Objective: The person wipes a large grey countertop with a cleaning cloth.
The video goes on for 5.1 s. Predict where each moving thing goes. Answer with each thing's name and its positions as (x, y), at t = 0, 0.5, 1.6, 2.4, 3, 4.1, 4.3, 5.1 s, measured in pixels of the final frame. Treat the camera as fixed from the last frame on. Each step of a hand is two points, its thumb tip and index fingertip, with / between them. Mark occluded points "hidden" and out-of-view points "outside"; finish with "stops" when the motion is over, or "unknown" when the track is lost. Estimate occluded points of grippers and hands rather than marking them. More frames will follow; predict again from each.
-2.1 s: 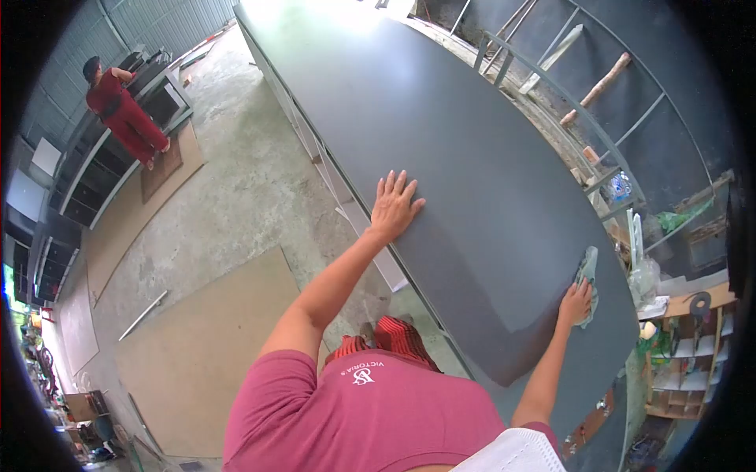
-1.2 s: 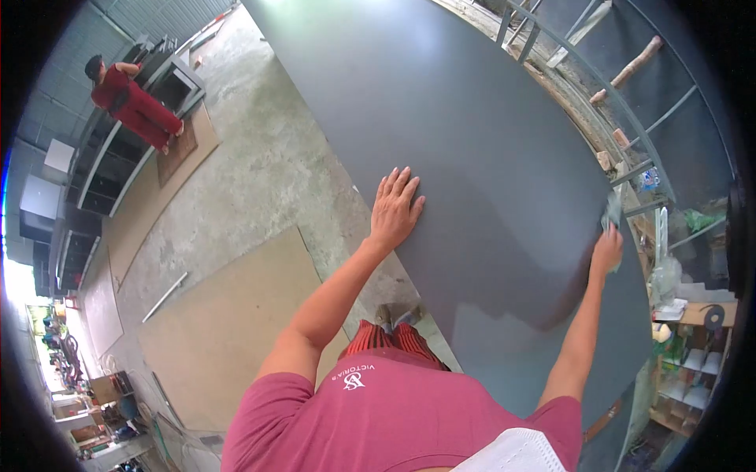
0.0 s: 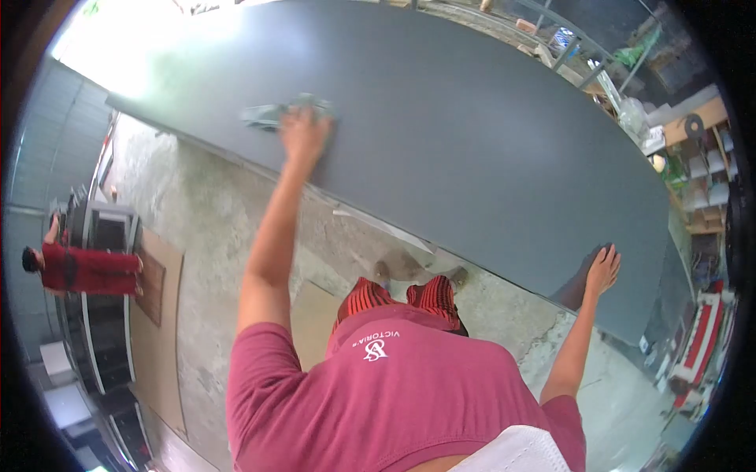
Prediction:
grey-green cleaning cloth: (293, 114) (471, 125) (609, 141) (222, 96) (395, 55) (275, 109) (220, 118) (449, 144)
left hand: (330, 122)/(316, 105) (485, 168)/(485, 142) (616, 175)/(615, 157) (252, 74)/(234, 80) (408, 80)/(402, 63) (290, 129)/(285, 112) (250, 114)/(239, 106) (373, 123)/(365, 95)
right hand: (603, 250)/(614, 245) (606, 250)/(616, 245) (628, 208)/(637, 206) (573, 157)/(585, 152) (456, 94)/(464, 81) (465, 94)/(468, 82) (466, 93)/(469, 82) (435, 168)/(446, 153)

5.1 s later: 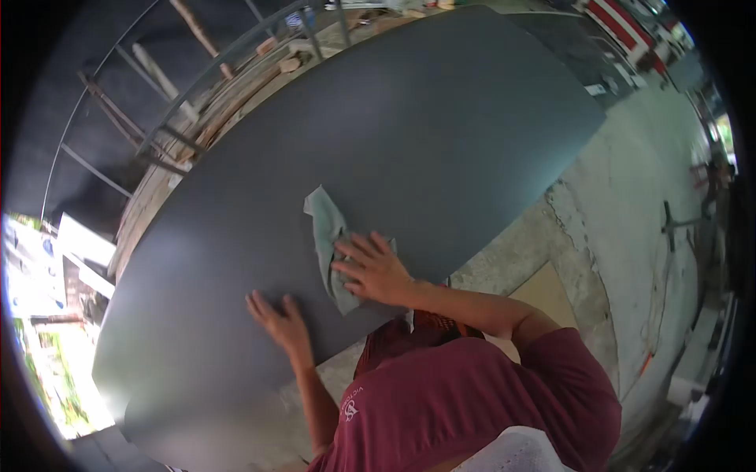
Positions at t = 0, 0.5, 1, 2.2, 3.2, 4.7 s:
grey-green cleaning cloth: (339, 250) (482, 141) (497, 105) (305, 230) (349, 57) (319, 292)
left hand: (285, 298)/(255, 292) (257, 271)/(237, 273) (304, 215)/(275, 216) (340, 242)/(302, 230) (358, 64)/(335, 58) (337, 308)/(310, 299)
right hand: (355, 277)/(346, 260) (481, 167)/(482, 149) (502, 117)/(499, 103) (325, 222)/(305, 209) (476, 139)/(480, 121) (432, 183)/(433, 161)

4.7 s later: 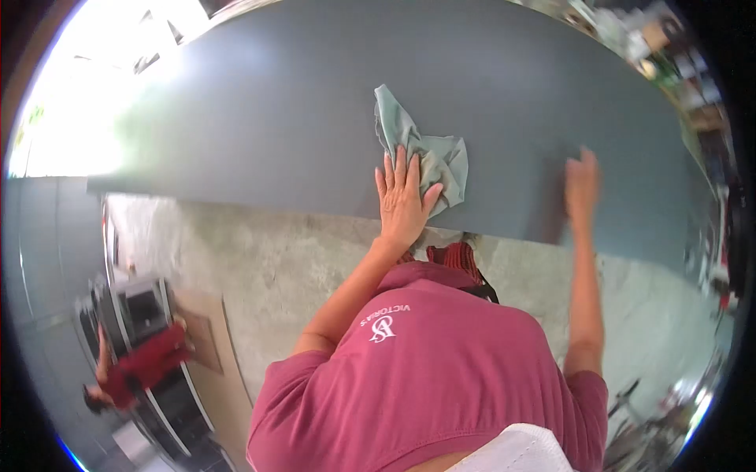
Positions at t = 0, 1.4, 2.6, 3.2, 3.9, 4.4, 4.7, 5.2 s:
grey-green cleaning cloth: (423, 156) (588, 275) (670, 294) (631, 275) (459, 259) (481, 257) (428, 256) (388, 248)
left hand: (425, 183)/(408, 155) (479, 195)/(484, 164) (621, 191)/(622, 168) (617, 184)/(618, 163) (374, 121)/(368, 100) (355, 121)/(348, 99) (354, 121)/(347, 99) (287, 157)/(292, 135)
right hand: (570, 167)/(582, 154) (588, 273)/(592, 271) (672, 293)/(670, 302) (622, 278)/(629, 278) (451, 273)/(464, 258) (444, 259)/(464, 254) (436, 269)/(450, 260) (386, 259)/(403, 250)

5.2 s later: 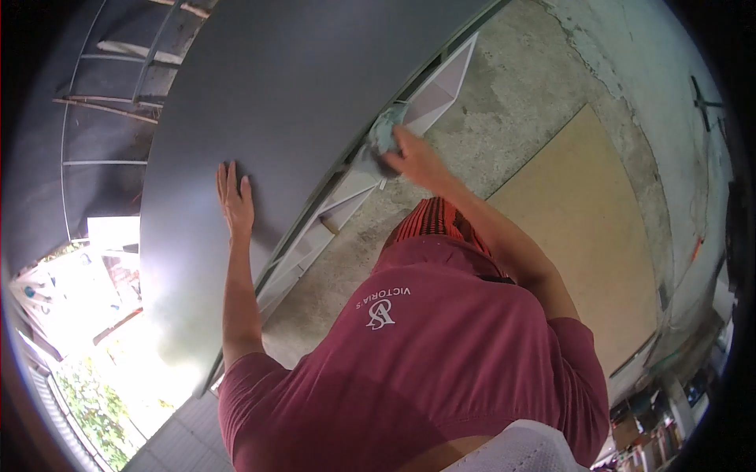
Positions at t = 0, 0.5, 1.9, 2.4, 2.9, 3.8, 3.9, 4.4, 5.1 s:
grey-green cleaning cloth: (383, 137) (335, 209) (405, 174) (317, 230) (278, 279) (246, 303) (249, 306) (242, 332) (287, 296)
left hand: (245, 177)/(233, 161) (235, 203)/(220, 191) (233, 209)/(217, 198) (231, 208)/(215, 199) (297, 291)/(278, 279) (259, 308)/(242, 311) (255, 311)/(239, 314) (247, 332)/(241, 334) (288, 301)/(273, 295)
right hand: (392, 146)/(396, 126) (338, 224)/(341, 199) (385, 184)/(393, 176) (320, 249)/(322, 232) (293, 274)/(291, 261) (237, 204)/(234, 181) (238, 204)/(234, 181) (239, 201)/(234, 180) (242, 199)/(235, 180)

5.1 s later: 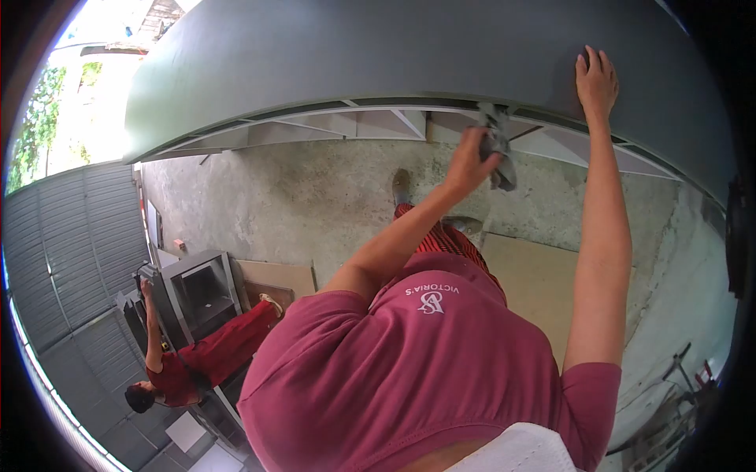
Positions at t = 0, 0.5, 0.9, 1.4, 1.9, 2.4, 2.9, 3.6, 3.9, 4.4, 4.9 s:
grey-green cleaning cloth: (496, 146) (244, 137) (361, 125) (236, 135) (213, 142) (230, 133) (236, 129) (429, 28) (253, 27) (297, 9) (244, 27)
left hand: (487, 151)/(477, 128) (246, 127)/(240, 136) (350, 125)/(339, 117) (231, 136)/(232, 140) (207, 142)/(208, 149) (231, 130)/(225, 131) (230, 126)/(232, 127) (436, 63)/(437, 37) (271, 39)/(257, 29) (327, 22)/(314, 6) (266, 30)/(251, 24)

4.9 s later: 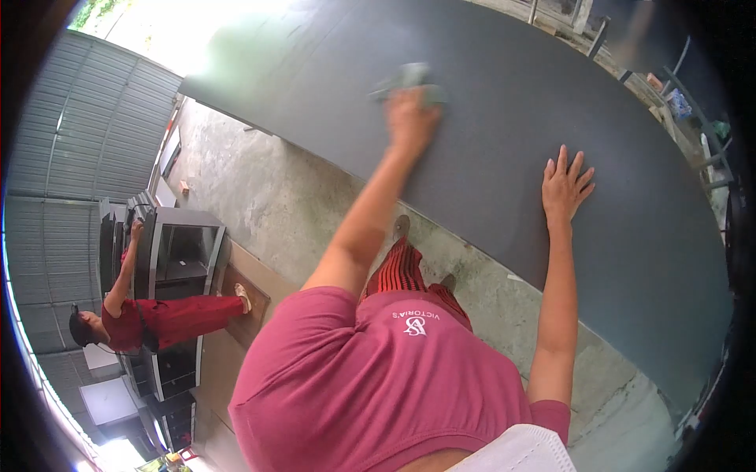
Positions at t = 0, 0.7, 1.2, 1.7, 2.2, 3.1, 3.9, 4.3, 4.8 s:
grey-green cleaning cloth: (411, 88) (388, 27) (428, 24) (317, 26) (514, 19) (254, 71) (240, 124) (312, 75) (265, 95)
left hand: (430, 112)/(420, 92) (400, 42)/(392, 29) (440, 47)/(437, 31) (342, 16)/(332, 15) (519, 33)/(519, 19) (268, 66)/(258, 65) (248, 114)/(239, 113) (332, 92)/(321, 76) (282, 93)/(268, 88)
right hand: (553, 163)/(568, 148) (467, 52)/(477, 41) (489, 31)/(494, 29) (510, 28)/(504, 30) (505, 28)/(501, 29) (494, 32)/(494, 35) stops

